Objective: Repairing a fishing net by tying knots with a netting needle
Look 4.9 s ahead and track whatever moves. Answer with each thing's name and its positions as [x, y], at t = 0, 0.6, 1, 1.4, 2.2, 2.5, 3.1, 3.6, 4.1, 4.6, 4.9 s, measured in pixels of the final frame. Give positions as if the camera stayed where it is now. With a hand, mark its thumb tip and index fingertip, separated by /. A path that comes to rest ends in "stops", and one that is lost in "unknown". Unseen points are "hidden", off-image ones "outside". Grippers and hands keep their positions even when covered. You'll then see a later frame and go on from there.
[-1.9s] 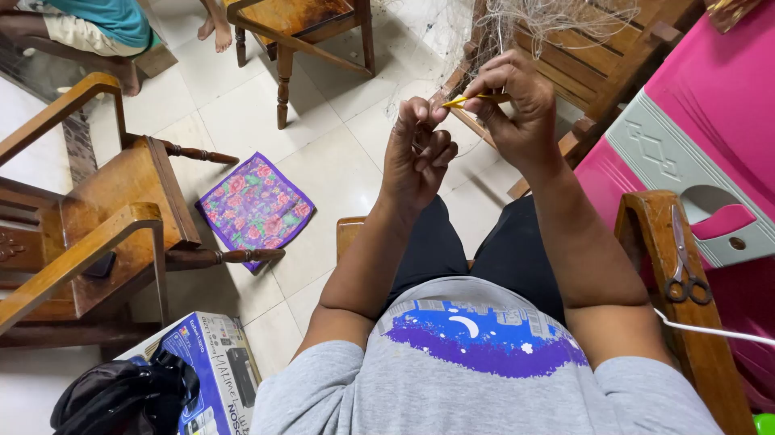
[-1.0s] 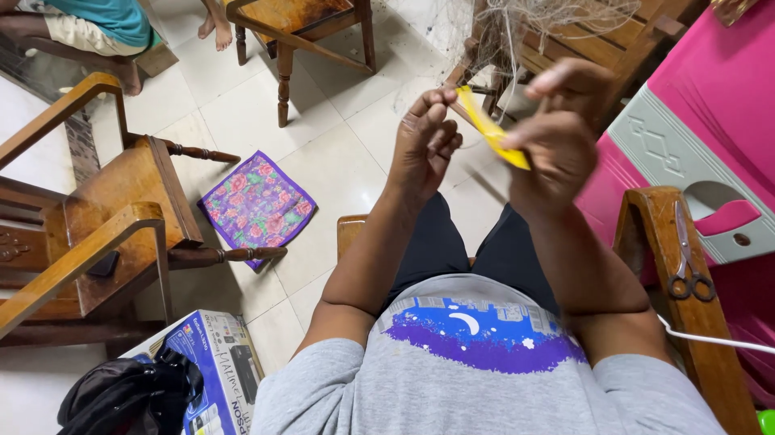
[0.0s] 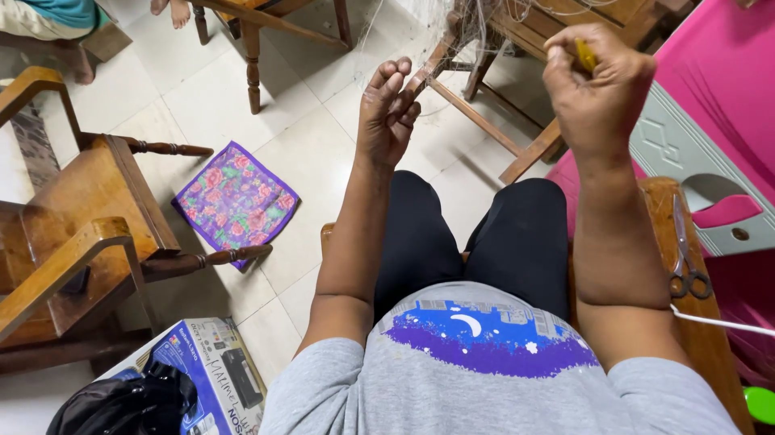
yellow netting needle: [585, 54] [507, 55] [496, 54] [465, 22] [450, 32] [449, 50] [431, 78] [501, 166] [486, 164] [511, 184] [520, 179]
translucent white fishing net: [472, 22] outside outside outside [487, 11] [487, 21] [476, 27] [484, 51] [487, 65] [503, 57] [514, 55]
left hand: [399, 77]/[393, 75] [396, 71]/[394, 46] [397, 80]/[401, 76] [378, 89]/[387, 109] [375, 90]/[385, 114] [373, 95]/[385, 115] [381, 105]/[391, 119] [385, 127]/[383, 140] [404, 135]/[387, 151] [428, 144]/[387, 160] [431, 146]/[390, 158]
right hand: [562, 46]/[549, 48] [495, 66]/[486, 39] [476, 59]/[442, 53] [436, 47]/[435, 55] [431, 51]/[421, 62] [432, 73]/[421, 78] [423, 102]/[410, 101] [509, 172]/[520, 164] [473, 172]/[472, 144] [464, 168]/[458, 169] [467, 164]/[462, 165]

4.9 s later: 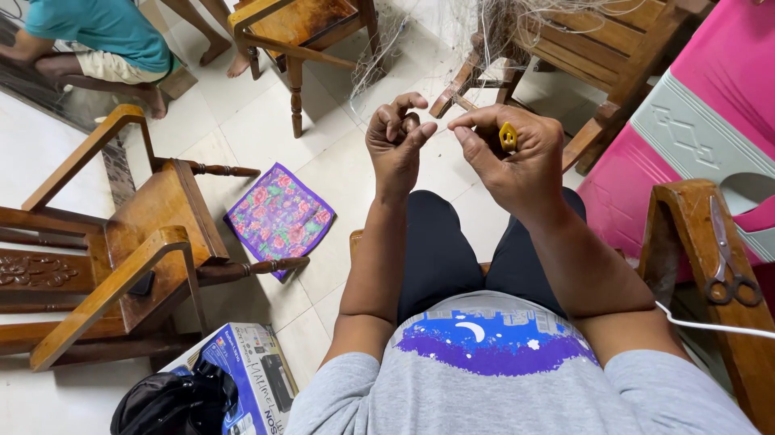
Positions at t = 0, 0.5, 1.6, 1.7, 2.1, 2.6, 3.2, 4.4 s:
yellow netting needle: [507, 138] [503, 126] [569, 114] [522, 107] [436, 80] [421, 89] [409, 105] [536, 187]
translucent white fishing net: [503, 30] [499, 33] [486, 23] [483, 23] [484, 15] [479, 18] [473, 20] [460, 43]
left hand: [431, 124]/[393, 139] [425, 115]/[389, 141] [395, 105]/[370, 130] [393, 103]/[368, 130] [394, 106]/[368, 132] [405, 110]/[382, 132] [415, 119]/[384, 136] [411, 112]/[382, 138]
right hand: [456, 128]/[452, 129] [453, 122]/[446, 121] [540, 115]/[550, 123] [483, 105]/[487, 109] [449, 65]/[430, 71] [433, 69]/[418, 75] [402, 112]/[398, 109] [488, 171]/[485, 173]

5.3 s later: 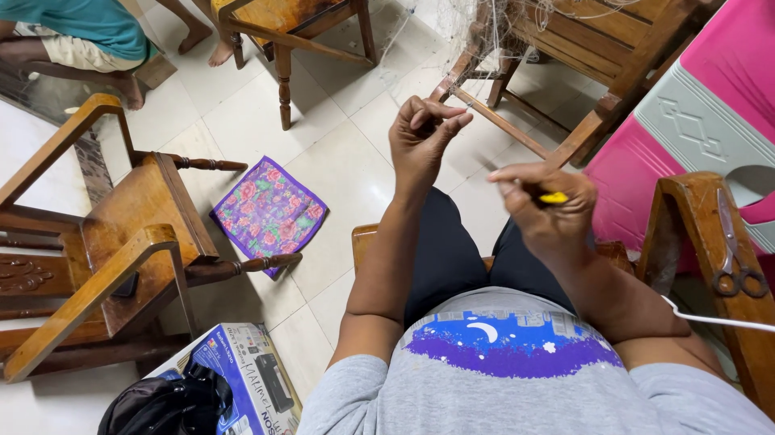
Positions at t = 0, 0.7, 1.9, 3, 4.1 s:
yellow netting needle: [552, 198] [520, 193] [555, 199] [487, 147] [480, 137]
left hand: [474, 116]/[424, 133] [475, 133]/[427, 130] [475, 132]/[423, 135] [496, 155]/[445, 153] [426, 104]/[445, 143]
right hand: [490, 183]/[486, 183] [479, 190]/[474, 189] [506, 184]/[499, 183] [499, 134]/[491, 135] [500, 128]/[503, 128]

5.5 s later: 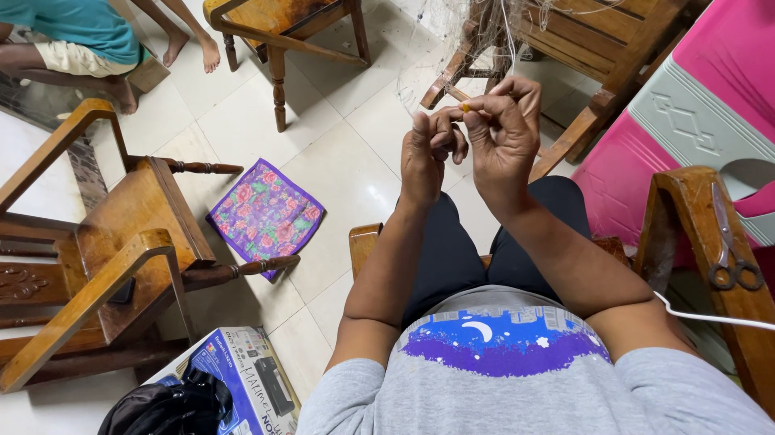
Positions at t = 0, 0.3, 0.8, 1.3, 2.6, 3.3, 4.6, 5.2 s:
yellow netting needle: [466, 109] [504, 115] [544, 117] [513, 183] [582, 137] [483, 89] [531, 164] [543, 206]
translucent white fishing net: [490, 30] [489, 30] [483, 30] [484, 31] [494, 14] [493, 9] [475, 19] [477, 23]
left hand: [416, 117]/[436, 151] [466, 125]/[449, 151] [433, 112]/[447, 134] [433, 110]/[440, 139] [453, 116]/[416, 143] [453, 115]/[418, 148] [431, 98]/[399, 137] [430, 100]/[404, 127]
right hand: [467, 107]/[466, 105] [524, 116]/[527, 115] [521, 112]/[523, 95] [487, 184]/[479, 184] [550, 100]/[535, 100] [485, 74]/[485, 68] [511, 164]/[509, 142] [503, 193]/[501, 192]

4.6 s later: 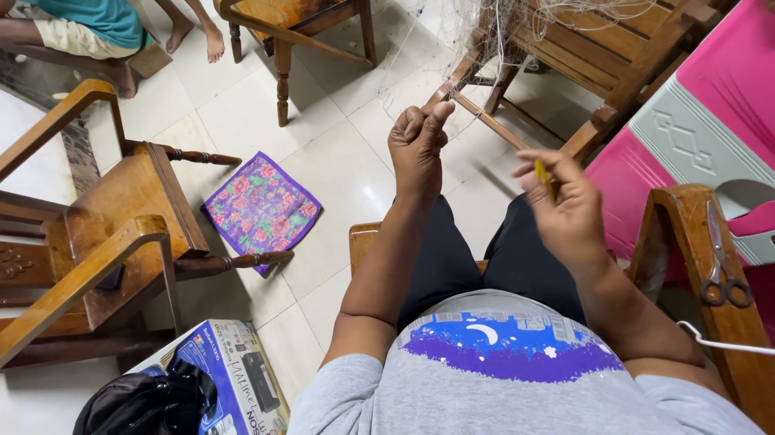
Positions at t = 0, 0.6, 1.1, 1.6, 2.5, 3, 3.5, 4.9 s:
yellow netting needle: [542, 174] [552, 215] [545, 213] [558, 215] [541, 224] [552, 166] [479, 62] [562, 117]
translucent white fishing net: [496, 29] [497, 33] [511, 23] [520, 24] [525, 19] [527, 12] [538, 3] [520, 13]
left hand: [447, 103]/[412, 139] [446, 105]/[417, 129] [461, 111]/[445, 111] [445, 108]/[440, 117] [419, 114]/[433, 117] [395, 113]/[412, 126] [410, 119]/[427, 133] [412, 117]/[424, 123]
right hand: [523, 173]/[522, 151] [513, 200]/[511, 199] [506, 193]/[500, 191] [512, 195]/[509, 191] [494, 212]/[489, 205] [534, 172]/[522, 132] [482, 66]/[484, 56] [579, 123]/[582, 118]

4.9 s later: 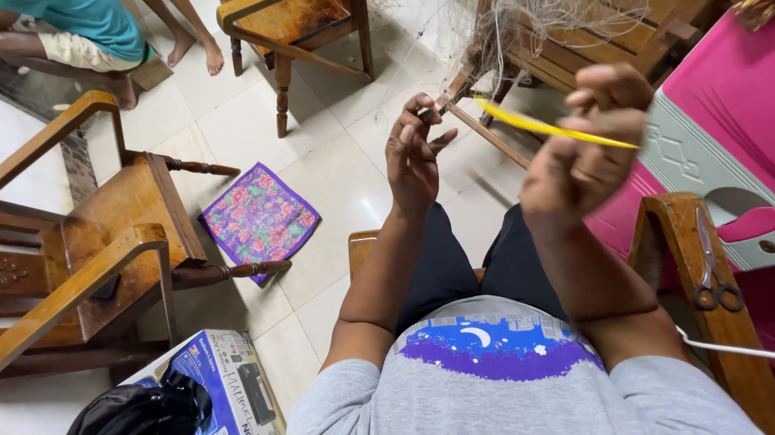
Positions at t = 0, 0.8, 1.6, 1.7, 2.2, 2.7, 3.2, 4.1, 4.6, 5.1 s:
yellow netting needle: [551, 128] [487, 185] [463, 100] [462, 107] [474, 117] [499, 164] [556, 145] [526, 167] [553, 147] [558, 151]
left hand: [410, 129]/[422, 134] [440, 125]/[424, 141] [440, 115]/[415, 135] [439, 114]/[414, 135] [453, 116]/[423, 135] [436, 113]/[413, 134] [426, 114]/[402, 133] [434, 125]/[403, 138] [436, 132]/[405, 135] [429, 124]/[403, 136]
right hand: [567, 134]/[570, 130] [478, 183]/[453, 164] [470, 100]/[470, 96] [465, 104]/[468, 103] [446, 126]/[444, 130] [483, 162]/[484, 147] [535, 133]/[526, 130] [505, 155]/[501, 159] [531, 141]/[519, 138] [529, 151]/[520, 149]

